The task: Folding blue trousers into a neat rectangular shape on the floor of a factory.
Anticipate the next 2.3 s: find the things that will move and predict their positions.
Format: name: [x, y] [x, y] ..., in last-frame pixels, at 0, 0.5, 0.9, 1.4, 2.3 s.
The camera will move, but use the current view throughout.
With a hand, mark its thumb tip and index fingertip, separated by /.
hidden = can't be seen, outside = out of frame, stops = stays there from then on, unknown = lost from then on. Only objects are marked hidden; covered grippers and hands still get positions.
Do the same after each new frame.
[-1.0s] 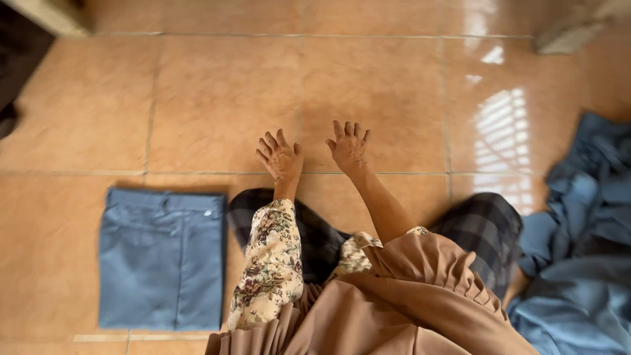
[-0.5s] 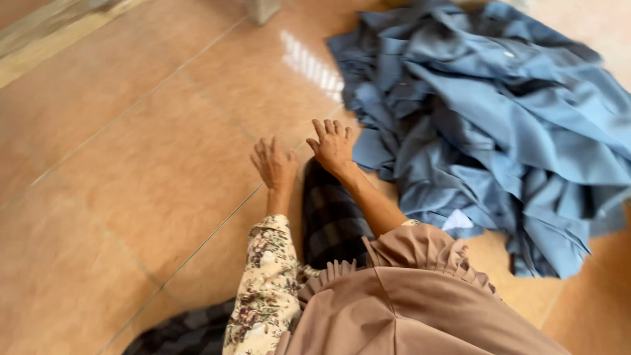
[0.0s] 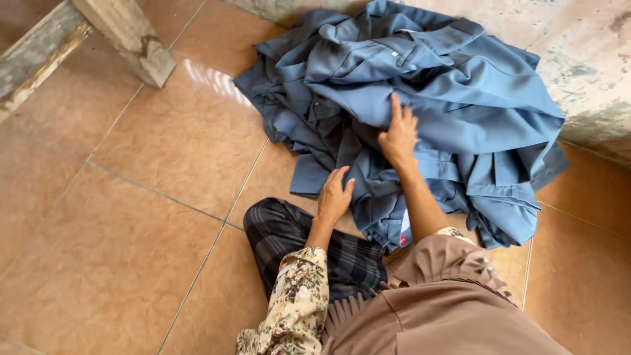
blue trousers: [439, 94] [427, 116] [431, 123] [425, 121] [393, 119]
left hand: [352, 182]/[347, 167] [316, 170]/[312, 166] [312, 170]/[306, 165] [288, 165]/[289, 157] [259, 176]/[258, 169]
right hand: [385, 134]/[392, 96] [367, 191]/[357, 161] [375, 154]/[373, 161] [292, 170]/[308, 173] [303, 94]/[301, 90]

